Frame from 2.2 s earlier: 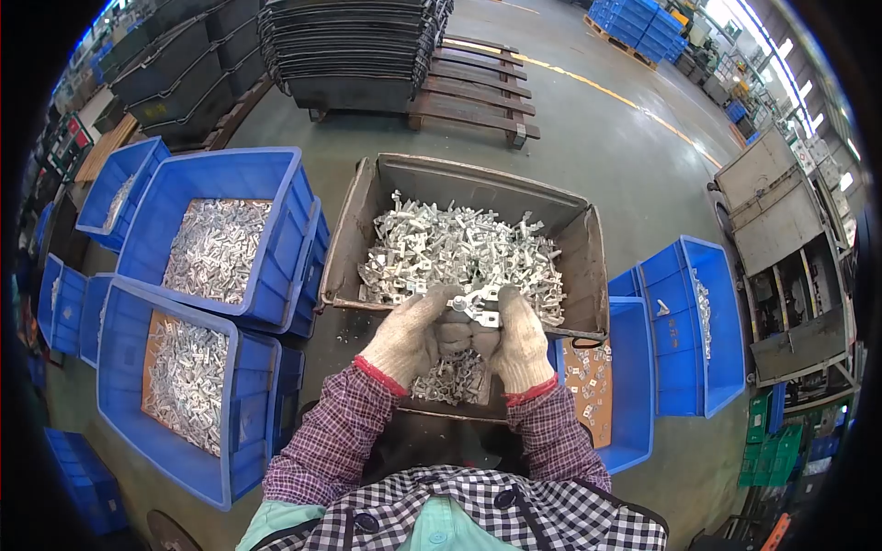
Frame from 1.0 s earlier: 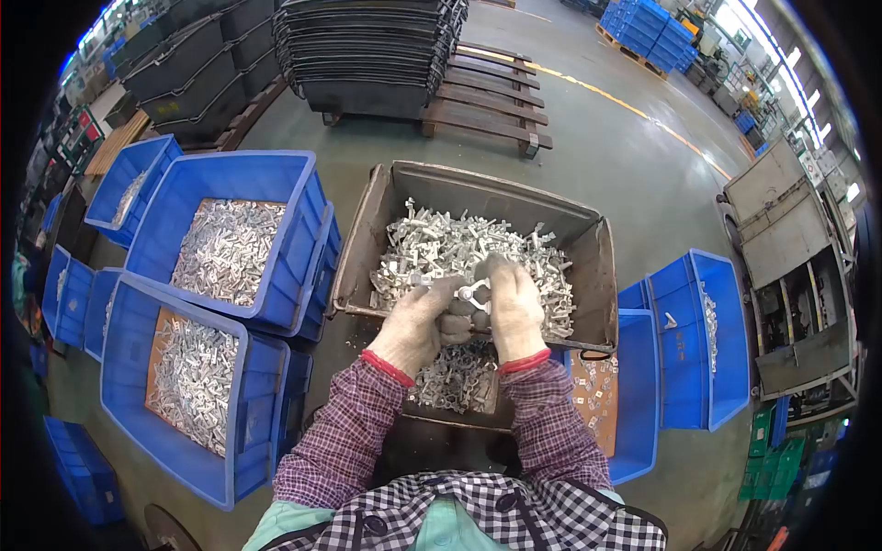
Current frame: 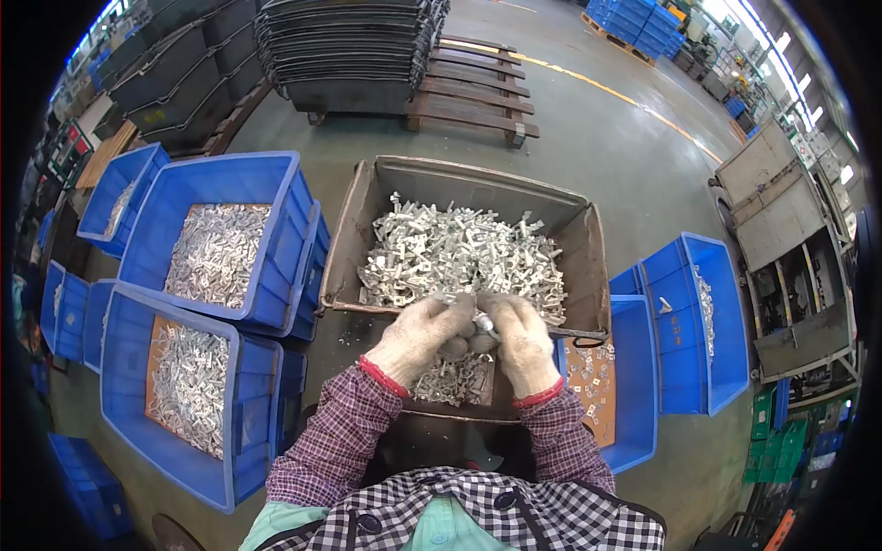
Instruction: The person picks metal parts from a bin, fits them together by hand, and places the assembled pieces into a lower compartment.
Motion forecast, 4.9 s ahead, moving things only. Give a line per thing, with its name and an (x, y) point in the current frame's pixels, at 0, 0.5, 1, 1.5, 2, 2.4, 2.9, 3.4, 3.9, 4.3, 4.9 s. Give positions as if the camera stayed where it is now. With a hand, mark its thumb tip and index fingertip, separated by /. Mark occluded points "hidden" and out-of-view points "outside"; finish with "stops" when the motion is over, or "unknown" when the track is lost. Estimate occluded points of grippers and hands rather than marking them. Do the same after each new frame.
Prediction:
branched silver metal casting: (482, 322) (486, 322) (470, 338) (453, 388) hidden hidden hidden hidden hidden hidden hidden
branched silver metal casting: hidden hidden hidden hidden hidden hidden (444, 267) (479, 298) (481, 302) (472, 301) (479, 305)
left hand: (462, 307)/(466, 307) (457, 297)/(468, 303) (448, 306)/(455, 312) (291, 254)/(347, 247) (338, 239)/(378, 240) (330, 241)/(370, 243) (386, 251)/(431, 273) (442, 285)/(446, 274) (449, 290)/(456, 281) (447, 289)/(447, 282) (466, 293)/(467, 286)
right hand: (496, 308)/(485, 297) (514, 305)/(494, 301) (484, 330)/(487, 307) (456, 370)/(458, 355) (507, 264)/(512, 259) (457, 260)/(476, 259) (478, 267)/(475, 237) (527, 290)/(514, 284) (519, 297)/(498, 303) (511, 313)/(507, 295) (636, 308)/(621, 314)

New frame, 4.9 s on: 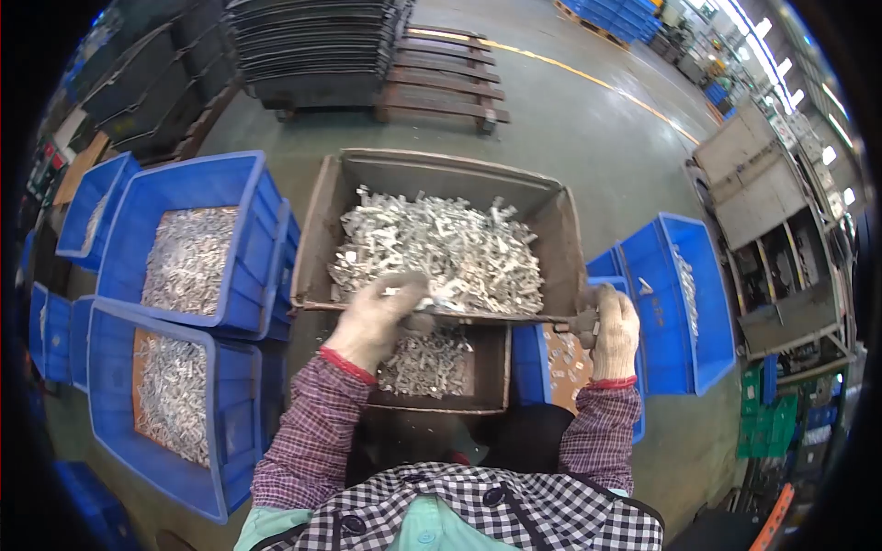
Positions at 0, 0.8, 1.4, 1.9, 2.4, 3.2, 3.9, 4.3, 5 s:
branched silver metal casting: (436, 298) (418, 283) (414, 290) (403, 317) hidden hidden hidden hidden hidden
branched silver metal casting: hidden hidden hidden hidden hidden hidden hidden (434, 248) (430, 286)
left hand: (419, 286)/(421, 278) (390, 274)/(393, 262) (374, 268)/(333, 238) (366, 269)/(384, 279) (224, 243)/(278, 221) (228, 242)/(265, 229) (315, 236)/(331, 232) (316, 234)/(334, 231) (377, 264)/(391, 261)
right hand: (607, 287)/(591, 294) (459, 264)/(458, 257) (445, 270)/(432, 265) (405, 318)/(412, 291) (395, 381)/(402, 373) (365, 259)/(378, 255) (443, 267)/(455, 258) (434, 249)/(444, 243) (489, 270)/(480, 260)

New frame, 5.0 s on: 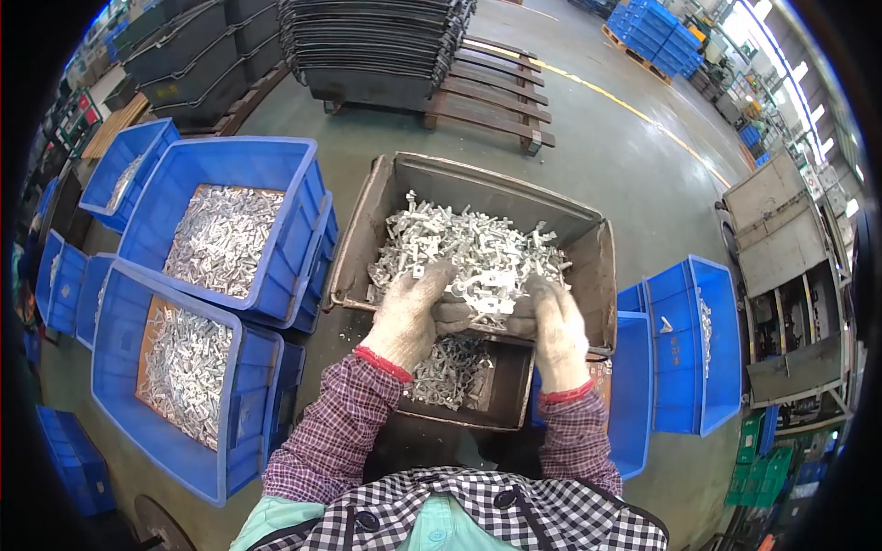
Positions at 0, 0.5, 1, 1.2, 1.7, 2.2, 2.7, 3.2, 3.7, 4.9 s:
branched silver metal casting: (485, 298) (483, 306) (476, 298) (494, 314) (471, 325) (496, 351) (501, 339) hidden hidden hidden
left hand: (440, 270)/(450, 269) (460, 286)/(467, 287) (464, 283)/(468, 280) (466, 286)/(478, 288) (448, 284)/(462, 301) (458, 317)/(455, 292) (488, 327)/(484, 327) (457, 287)/(451, 276) (438, 266)/(433, 257) (472, 292)/(474, 295)
right hand: (542, 291)/(531, 280) (524, 297)/(515, 288) (532, 306)/(528, 292) (520, 298)/(514, 289) (501, 312)/(503, 296) (520, 319)/(512, 308) (555, 299)/(537, 301) (641, 360)/(649, 360) (493, 278)/(505, 277) (537, 341)/(532, 332)

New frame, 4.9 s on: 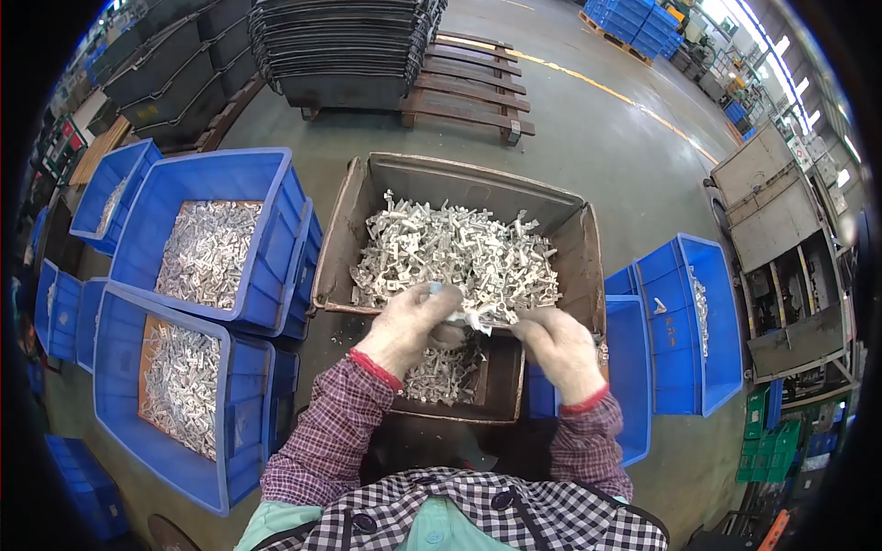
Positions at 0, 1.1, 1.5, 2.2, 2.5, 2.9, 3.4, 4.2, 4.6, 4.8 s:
branched silver metal casting: (474, 317) (460, 324) (486, 333) (464, 342) (445, 386) hidden hidden hidden hidden hidden
small silver metal casting: hidden hidden hidden hidden hidden hidden hidden (460, 266) (450, 307) (453, 323)
left hand: (455, 292)/(458, 294) (438, 277)/(452, 295) (461, 310)/(477, 322) (433, 302)/(446, 317) (250, 253)/(298, 243) (355, 236)/(377, 252) (350, 228)/(361, 255) (408, 265)/(436, 290) (436, 290)/(445, 291) (442, 309)/(454, 315)
right hand: (524, 338)/(518, 329) (489, 313)/(479, 301) (515, 324)/(505, 311) (471, 334)/(477, 311) (458, 378)/(454, 366) (485, 336)/(489, 326) (495, 246)/(508, 241) (473, 265)/(471, 246) (461, 321)/(461, 303) (450, 336)/(452, 328)

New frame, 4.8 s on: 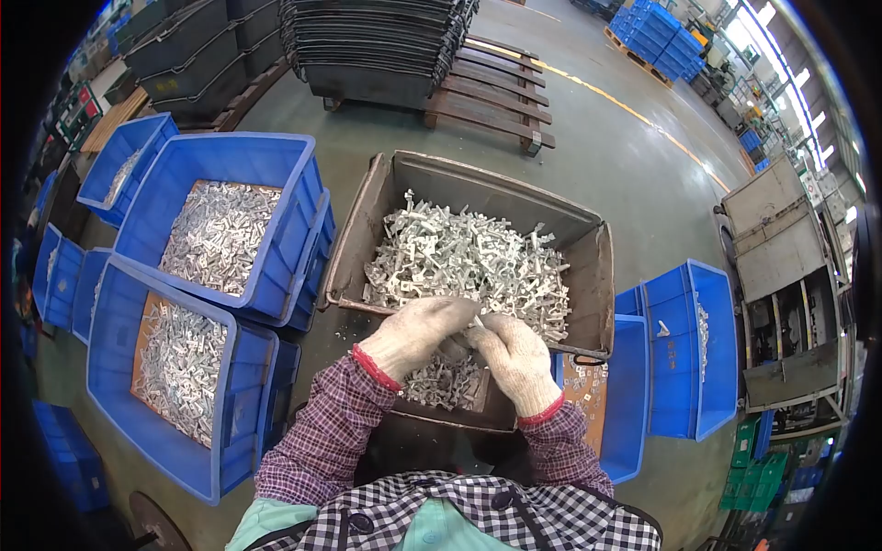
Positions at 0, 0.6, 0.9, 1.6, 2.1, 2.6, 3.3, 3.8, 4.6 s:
small silver metal casting: (477, 322) (492, 359) (479, 359) hidden hidden hidden hidden hidden hidden
branched silver metal casting: hidden hidden hidden hidden hidden (551, 214) (475, 350) (479, 356) (488, 347)
left hand: (469, 308)/(477, 315) (481, 354)/(475, 345) (464, 358)/(466, 344) (185, 355)/(210, 335) (409, 309)/(423, 310) (420, 300)/(437, 303) (469, 338)/(492, 336) (471, 344)/(491, 346) (462, 329)/(466, 325)
right hand: (473, 336)/(474, 328) (499, 358)/(478, 362) (485, 370)/(477, 369) (494, 373)/(484, 363) (541, 270)/(545, 266) (540, 219)/(541, 223) (534, 340)/(541, 323) (530, 337)/(518, 324) (522, 343)/(505, 339)

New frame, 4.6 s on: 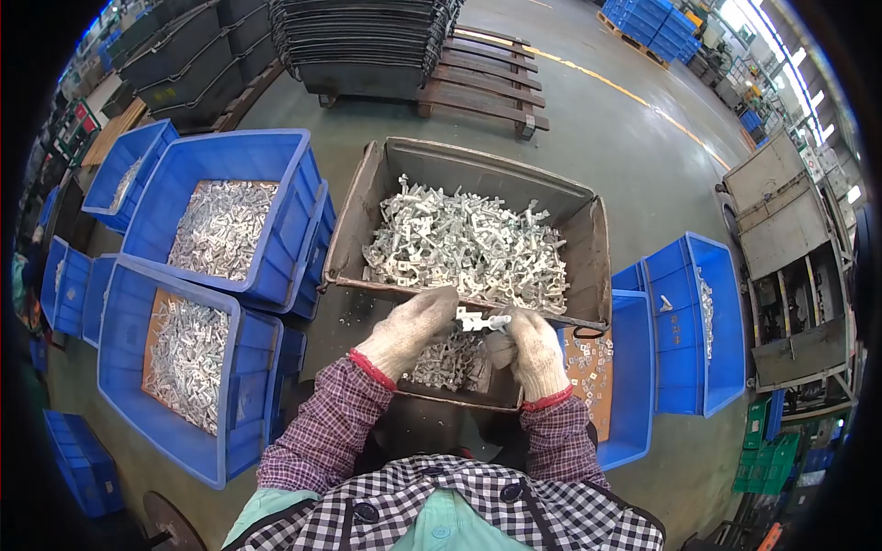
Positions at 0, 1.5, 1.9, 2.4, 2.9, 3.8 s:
branched silver metal casting: hidden hidden hidden (544, 237) (504, 255) (475, 311)
left hand: (450, 302)/(456, 301) (466, 330)/(450, 309) (462, 317)/(455, 308) (461, 298)/(450, 291) (454, 290)/(466, 296) (456, 302)/(460, 304)
right hand: (512, 315)/(497, 313) (602, 324)/(601, 323) (599, 277)/(605, 270) (540, 244)/(545, 238) (504, 274)/(513, 254) (501, 326)/(503, 305)

